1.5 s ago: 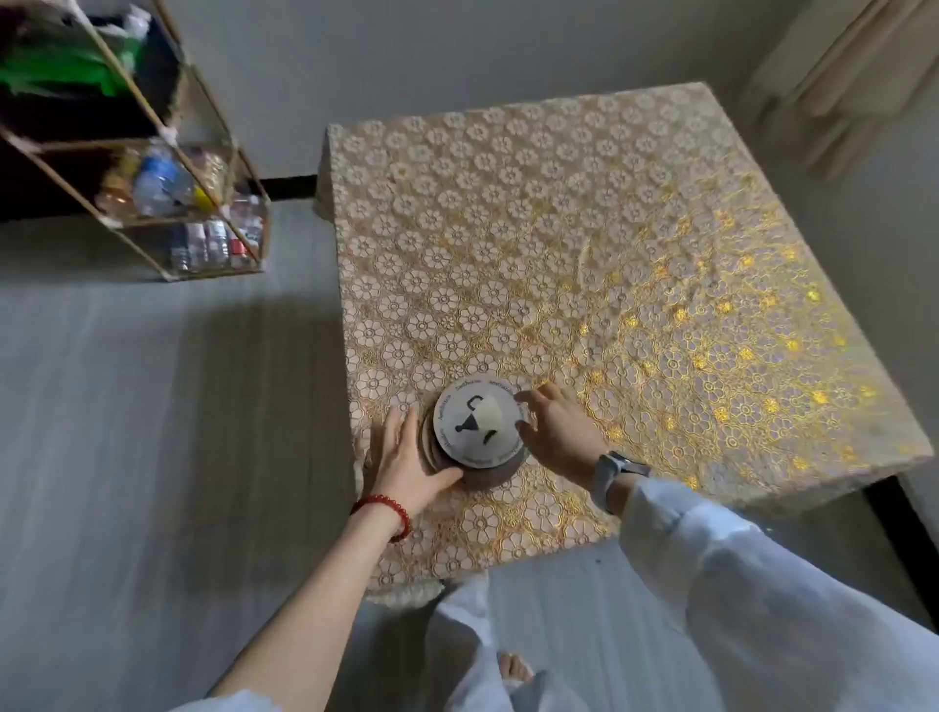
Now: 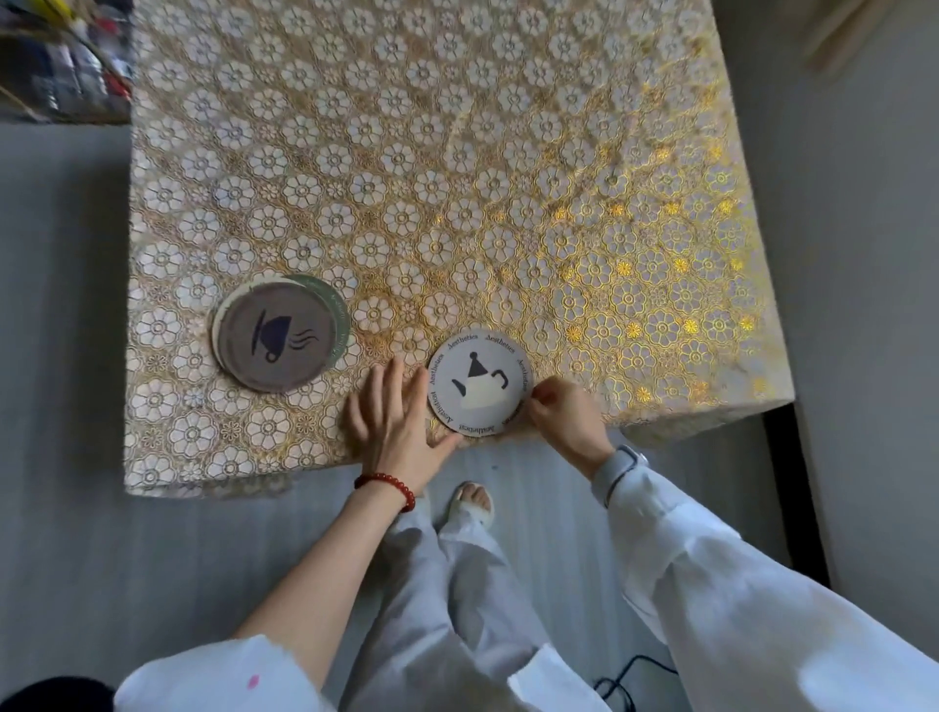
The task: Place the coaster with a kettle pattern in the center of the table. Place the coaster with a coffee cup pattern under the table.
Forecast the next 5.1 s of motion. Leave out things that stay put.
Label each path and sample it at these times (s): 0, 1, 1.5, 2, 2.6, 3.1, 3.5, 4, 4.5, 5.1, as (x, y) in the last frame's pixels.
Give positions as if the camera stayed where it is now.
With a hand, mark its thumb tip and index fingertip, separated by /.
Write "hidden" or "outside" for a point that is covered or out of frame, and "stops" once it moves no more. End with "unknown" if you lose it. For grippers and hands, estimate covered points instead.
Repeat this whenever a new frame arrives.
brown coffee-cup coaster: (276, 338) (276, 338) (276, 338) (276, 338) (268, 334) (9, 201) outside (86, 43) (168, 109) (187, 126)
left hand: (461, 434)/(422, 363) (458, 424)/(423, 357) (461, 423)/(428, 356) (439, 409)/(424, 357) (205, 390)/(176, 324) (11, 283)/(36, 255) outside outside (155, 84)/(209, 73) (153, 112)/(219, 89)
right hand: (533, 403)/(527, 406) (526, 402)/(537, 365) (528, 406)/(533, 370) (533, 397)/(544, 371) (306, 347)/(340, 328) (46, 193)/(71, 175) (26, 99)/(19, 82) (131, 31)/(145, 24) (210, 94)/(230, 97) (225, 114)/(259, 117)

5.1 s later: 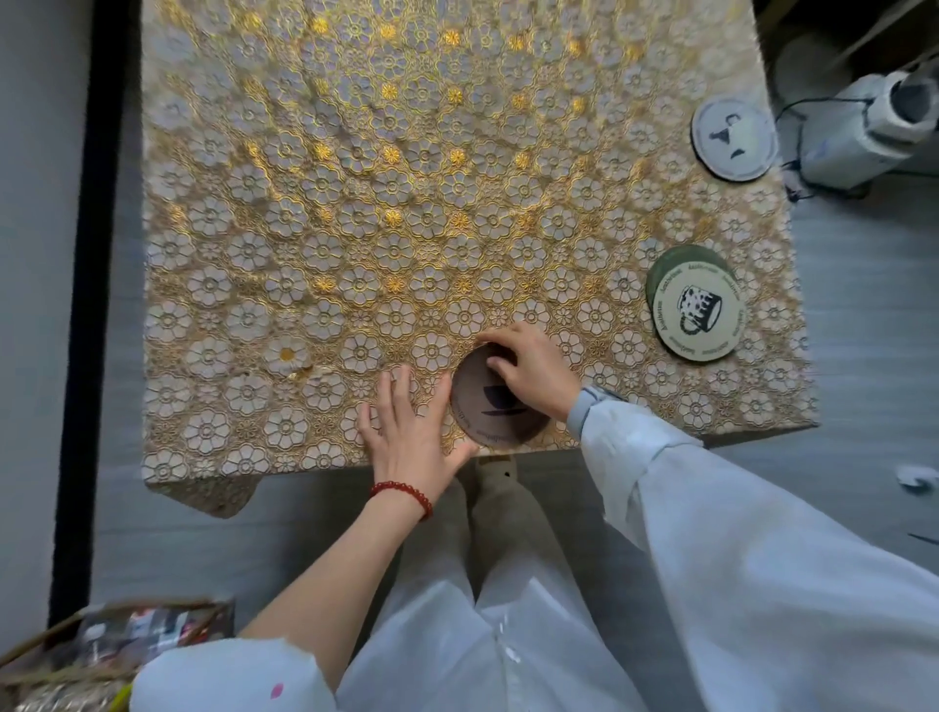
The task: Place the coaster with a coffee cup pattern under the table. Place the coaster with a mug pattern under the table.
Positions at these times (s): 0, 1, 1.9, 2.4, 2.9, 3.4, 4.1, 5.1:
cream mug-pattern coaster: (698, 311) (698, 311) (601, 238) outside outside (86, 97) (190, 105) (199, 110)
left hand: (474, 437)/(442, 373) (484, 414)/(448, 357) (469, 295)/(455, 282) outside outside outside (176, 81)/(230, 58) (177, 82)/(230, 60)
right hand: (490, 355)/(481, 328) (581, 374)/(584, 333) (618, 222)/(602, 195) outside outside (120, 106)/(171, 101) (227, 143)/(259, 148) (242, 159)/(284, 142)

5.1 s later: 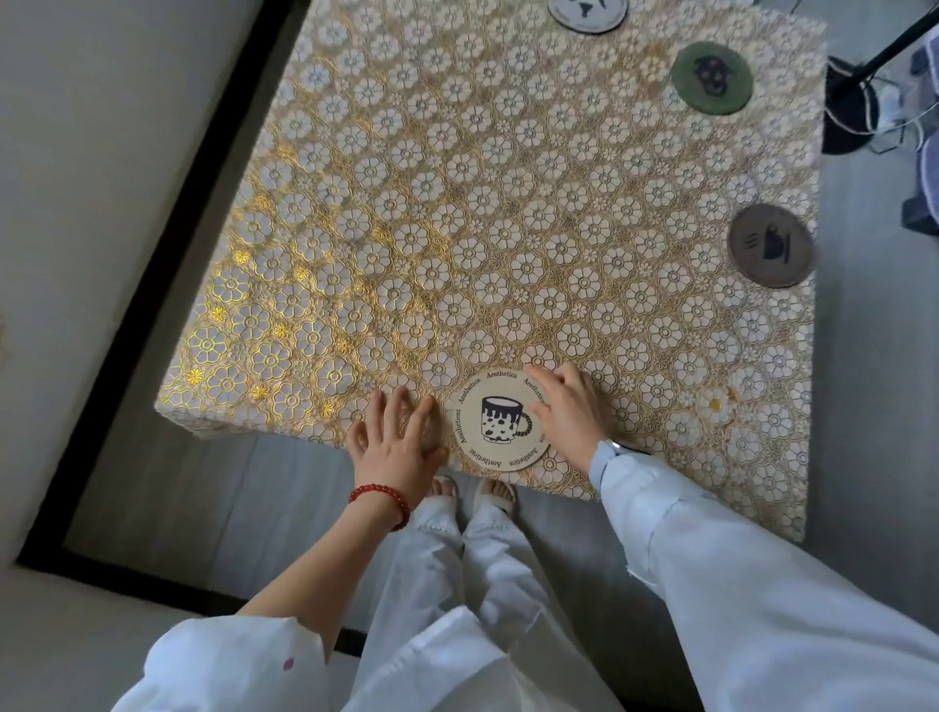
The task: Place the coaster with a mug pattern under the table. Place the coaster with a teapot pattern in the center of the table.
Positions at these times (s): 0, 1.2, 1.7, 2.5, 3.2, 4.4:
cream mug-pattern coaster: (503, 420) hidden hidden (494, 400) stops
green teapot-pattern coaster: (712, 78) (712, 78) (712, 78) (712, 78) (710, 80) (294, 122)
left hand: (442, 445)/(427, 394) outside outside outside (583, 73)/(632, 61) (280, 90)/(332, 90)
right hand: (531, 403)/(525, 363) (53, 182)/(67, 182) outside outside (694, 86)/(718, 126) (319, 141)/(336, 139)

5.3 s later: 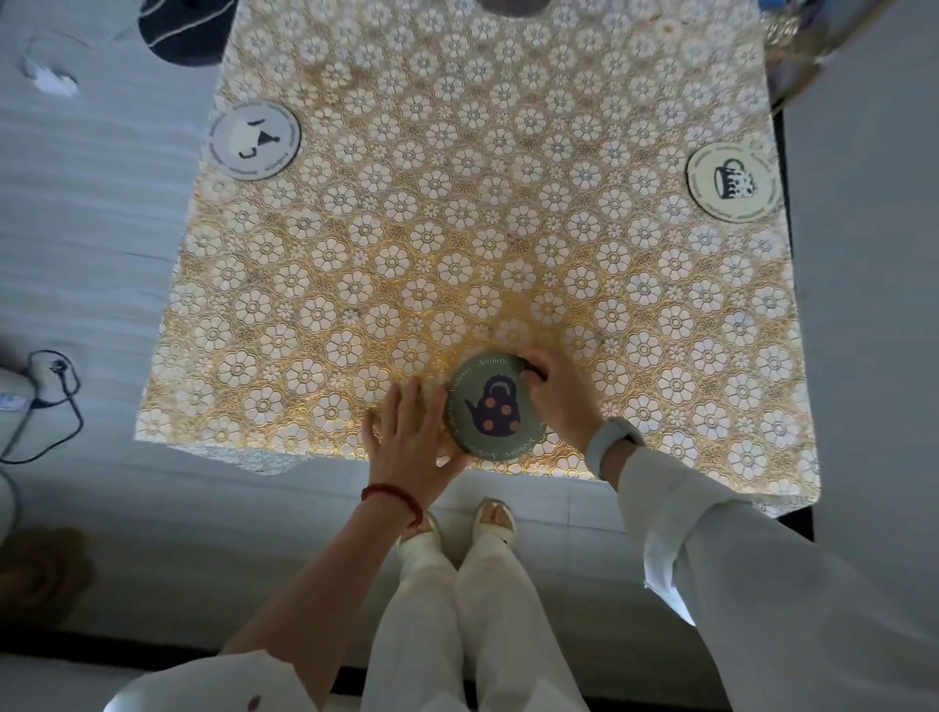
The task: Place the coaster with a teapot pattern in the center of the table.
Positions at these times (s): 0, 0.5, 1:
right hand: (524, 367)/(509, 359) (541, 364)/(533, 350) (530, 452)/(551, 399)

